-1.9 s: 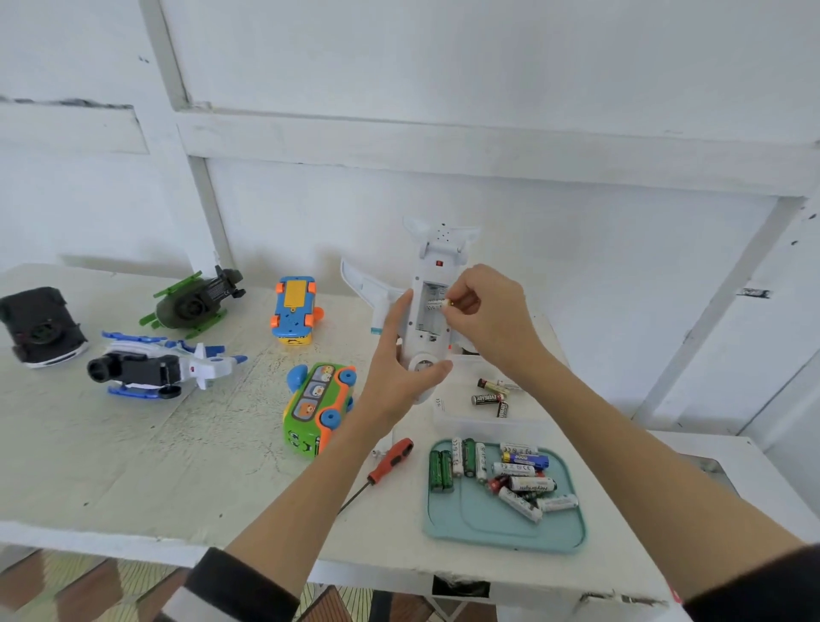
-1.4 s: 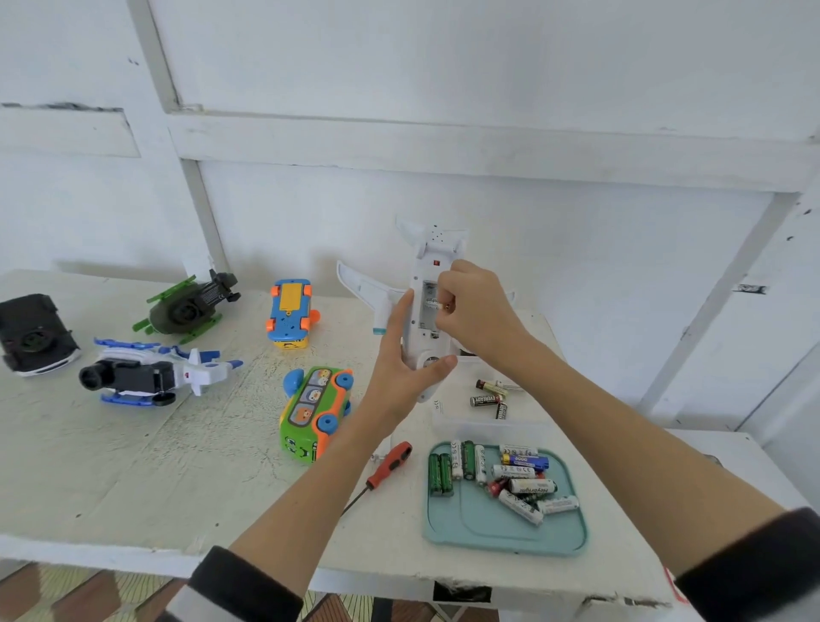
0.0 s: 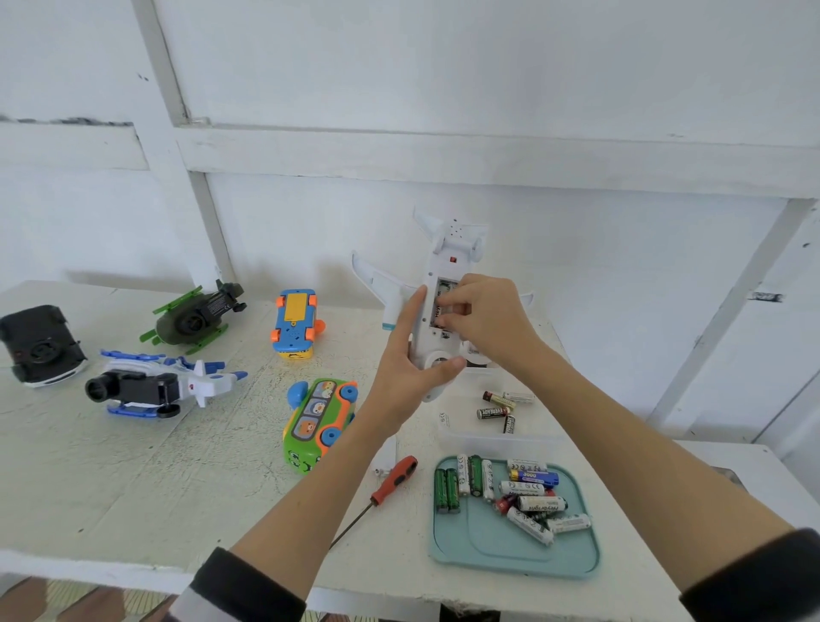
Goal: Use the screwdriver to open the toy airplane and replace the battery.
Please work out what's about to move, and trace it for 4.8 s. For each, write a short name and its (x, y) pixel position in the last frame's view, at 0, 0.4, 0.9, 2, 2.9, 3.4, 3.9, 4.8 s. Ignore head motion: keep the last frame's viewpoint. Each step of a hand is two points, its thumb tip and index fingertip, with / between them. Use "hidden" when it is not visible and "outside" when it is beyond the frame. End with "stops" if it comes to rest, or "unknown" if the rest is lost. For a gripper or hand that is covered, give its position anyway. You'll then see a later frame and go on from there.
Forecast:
white toy airplane: (442, 304) (446, 307) (422, 319) (413, 314) (426, 316) (433, 312) (439, 312) (420, 319)
white AA battery: (446, 300) (448, 303) (421, 318) (412, 312) (424, 315) hidden hidden hidden
white AA battery: (488, 480) (488, 480) (488, 480) (480, 408) (440, 318) (436, 312) (442, 310) (425, 319)
left hand: (463, 360)/(428, 288) (468, 365)/(433, 292) (445, 364)/(405, 308) (438, 360)/(394, 300) (449, 362)/(407, 301) (448, 359)/(414, 297) (457, 361)/(422, 297) (439, 369)/(400, 307)
right hand: (441, 318)/(442, 313) (445, 314)/(456, 327) (477, 391)/(474, 392) (500, 429)/(474, 397) (446, 321)/(445, 320) (437, 332)/(423, 317) (440, 334)/(437, 327) (475, 401)/(470, 398)

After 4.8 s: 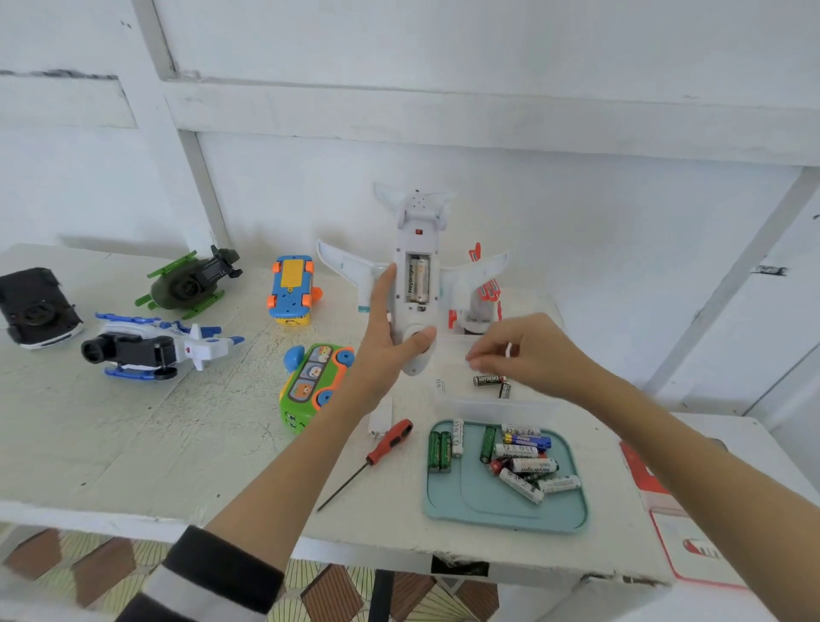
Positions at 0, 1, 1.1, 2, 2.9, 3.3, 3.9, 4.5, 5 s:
white toy airplane: (418, 280) (412, 283) (413, 282) (438, 278) (436, 269) (375, 238) (311, 246) (315, 255) (311, 256)
white AA battery: (423, 280) (417, 284) (418, 283) hidden hidden (382, 237) (314, 247) (318, 255) (315, 255)
white AA battery: (457, 437) (466, 432) (468, 422) (437, 271) (434, 267) (369, 236) (301, 247) (305, 255) (302, 256)
left hand: (436, 331)/(397, 267) (432, 331)/(392, 270) (429, 331)/(393, 271) (455, 329)/(420, 266) (453, 320)/(421, 256) (398, 294)/(359, 233) (338, 304)/(286, 236) stops
right hand: (471, 362)/(466, 359) (476, 434)/(456, 430) (474, 423)/(455, 425) (430, 267)/(441, 258) (433, 274)/(431, 272) (425, 267)/(418, 252) (382, 406)/(376, 398) (367, 412)/(371, 400) (376, 407)/(370, 398)

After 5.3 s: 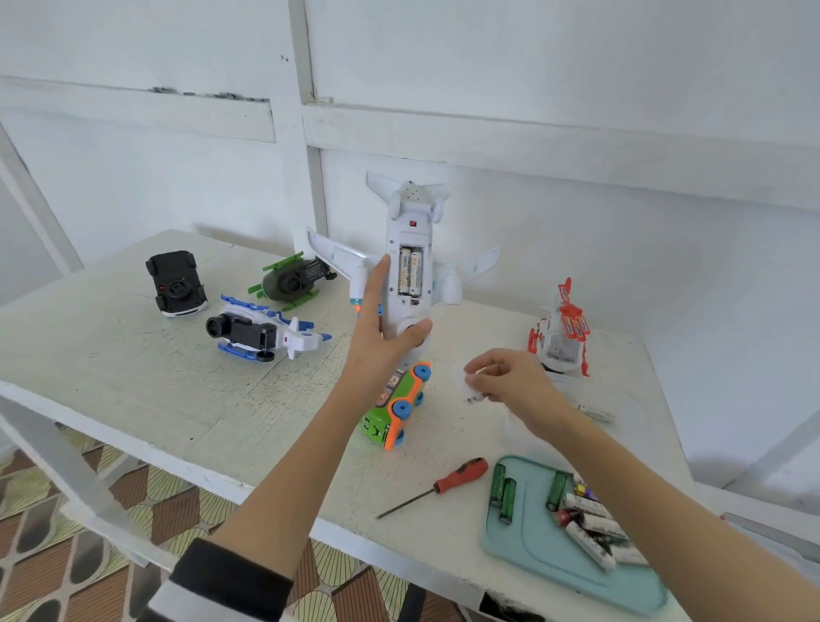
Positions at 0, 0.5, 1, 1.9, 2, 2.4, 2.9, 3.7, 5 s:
white toy airplane: (410, 272) (470, 277) (496, 282) (495, 286) (496, 287) (498, 289) (497, 291) (498, 299) (390, 266)
white AA battery: (416, 272) (475, 276) hidden hidden hidden hidden hidden hidden hidden
white AA battery: (405, 271) (465, 275) hidden hidden hidden hidden hidden hidden hidden
white battery cover: (470, 383) (500, 300) (504, 279) (504, 284) (504, 286) (504, 287) (504, 290) (502, 297) (391, 268)
red-handled screwdriver: (437, 487) (437, 487) (437, 487) (437, 487) (437, 487) (437, 487) (437, 487) (437, 487) (417, 461)
left hand: (434, 318)/(392, 255) (489, 330)/(453, 264) (517, 337)/(480, 270) (518, 340)/(479, 275) (519, 341)/(481, 275) (520, 341)/(483, 277) (519, 342)/(480, 280) (519, 348)/(482, 285) (409, 316)/(371, 254)
right hand: (467, 378)/(466, 373) (506, 301)/(506, 290) (511, 293)/(514, 274) (512, 311)/(511, 279) (512, 318)/(511, 280) (506, 313)/(507, 278) (505, 313)/(507, 280) (501, 324)/(500, 295) (436, 450)/(420, 441)

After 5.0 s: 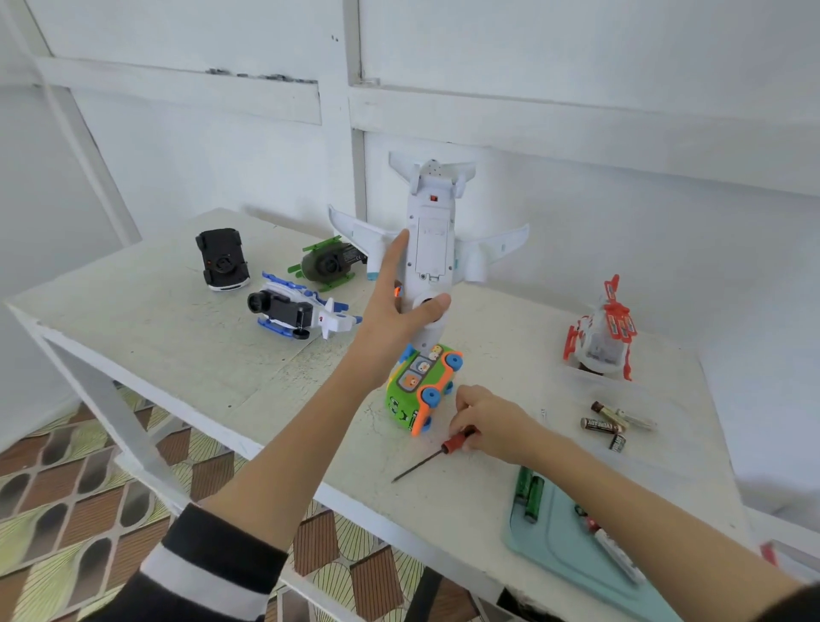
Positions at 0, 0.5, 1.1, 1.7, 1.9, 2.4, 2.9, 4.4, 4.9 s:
white toy airplane: (430, 250) (466, 231) (505, 239) (502, 241) (503, 242) (506, 248) (507, 252) (504, 261) (500, 257)
white battery cover: (432, 251) (467, 232) (508, 240) (505, 243) (506, 243) (509, 250) (509, 255) (508, 264) (502, 260)
red-handled screwdriver: (445, 449) (523, 352) (584, 288) (575, 286) (576, 285) (579, 288) (574, 269) (567, 274) (566, 281)
left hand: (446, 302)/(412, 236) (490, 278)/(450, 210) (528, 292)/(491, 220) (512, 297)/(482, 228) (513, 297)/(484, 227) (522, 301)/(486, 231) (527, 306)/(493, 233) (524, 318)/(492, 243) (520, 314)/(485, 240)
right hand: (464, 440)/(448, 430) (533, 367)/(515, 359) (598, 302)/(595, 308) (589, 301)/(586, 305) (589, 300)/(586, 304) (590, 303)/(591, 305) (572, 251)/(598, 245) (556, 269)/(578, 270) (564, 295)/(565, 288)

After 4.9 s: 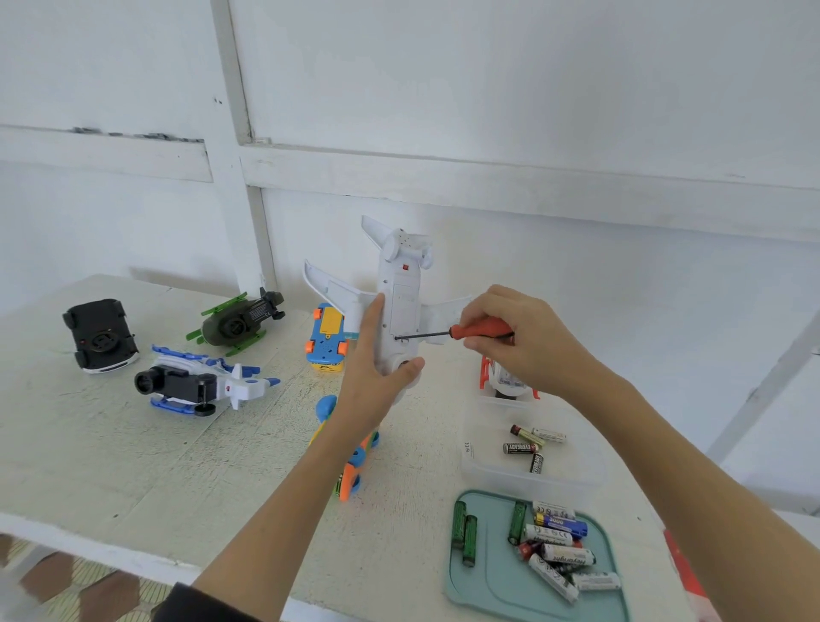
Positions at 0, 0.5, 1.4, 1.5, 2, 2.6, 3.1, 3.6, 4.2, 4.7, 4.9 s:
white toy airplane: (401, 307) (402, 301) (405, 305) (403, 305) (392, 290) (333, 317) (340, 333) (374, 303) (439, 288) (447, 304) (442, 307)
white battery cover: (404, 309) (406, 303) (407, 309) (406, 309) (395, 295) (337, 322) (343, 338) (378, 310) hidden hidden hidden
red-handled screwdriver: (454, 332) (457, 325) (457, 341) (458, 344) (464, 343) (407, 479) (404, 511) (424, 511) stops
left hand: (428, 360)/(386, 292) (429, 352)/(389, 284) (428, 358)/(385, 290) (428, 362)/(384, 291) (415, 346)/(374, 275) (359, 377)/(310, 303) (366, 396)/(320, 321) (397, 365)/(355, 288) (445, 357)/(362, 266) (464, 340)/(413, 286) (465, 349)/(411, 288)
right hand: (462, 337)/(462, 330) (463, 325)/(482, 323) (454, 340)/(480, 341) (455, 336)/(486, 348) (466, 345)/(470, 358) (417, 477)/(400, 470) (406, 503)/(394, 501) (441, 335)/(431, 335) (408, 297)/(428, 249) (457, 280)/(490, 229) (461, 285)/(470, 235)

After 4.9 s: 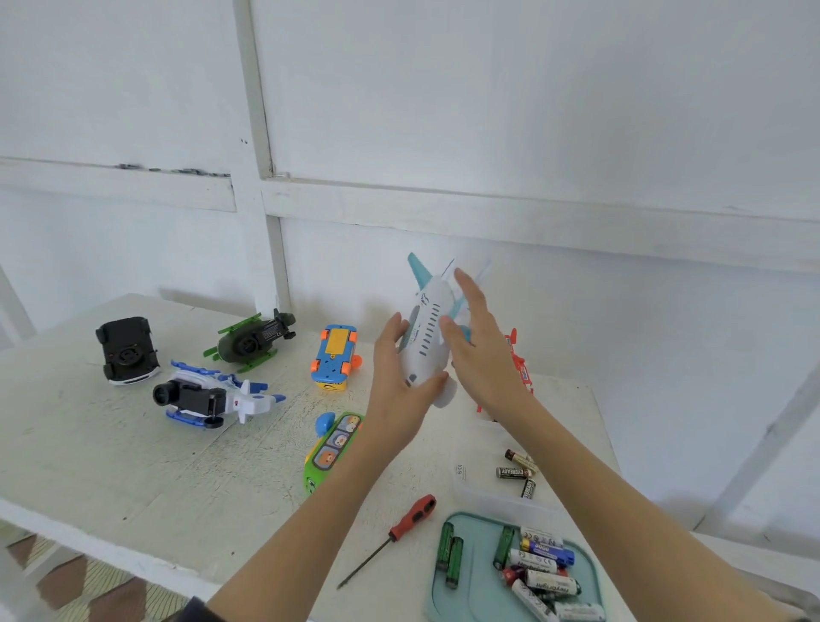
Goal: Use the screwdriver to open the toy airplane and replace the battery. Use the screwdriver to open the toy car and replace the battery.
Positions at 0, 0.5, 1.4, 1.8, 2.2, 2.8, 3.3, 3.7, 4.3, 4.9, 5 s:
white toy airplane: (429, 331) (417, 341) (404, 357) (403, 360) stops
green and orange toy car: (334, 451) (334, 451) (334, 451) (334, 451) (334, 451) (334, 451) (338, 449) (341, 381) (388, 348) (378, 390) (374, 397)
left hand: (450, 371)/(402, 313) (402, 350)/(347, 325) (400, 373)/(404, 350) (397, 375)/(402, 356) (390, 368)/(393, 354) (349, 418)/(341, 387) (352, 461)/(329, 412) (331, 394)/(317, 344) (378, 363)/(357, 314) (391, 407)/(353, 344) (382, 422)/(351, 353)
right hand: (446, 311)/(455, 265) (455, 333)/(447, 318) (409, 362)/(419, 346) (408, 363)/(420, 352) (418, 367)/(426, 356) (384, 428)/(375, 411) (373, 443)/(349, 425) (365, 369)/(353, 343) (396, 332)/(382, 301) (390, 388)/(377, 343) (385, 396)/(371, 350)

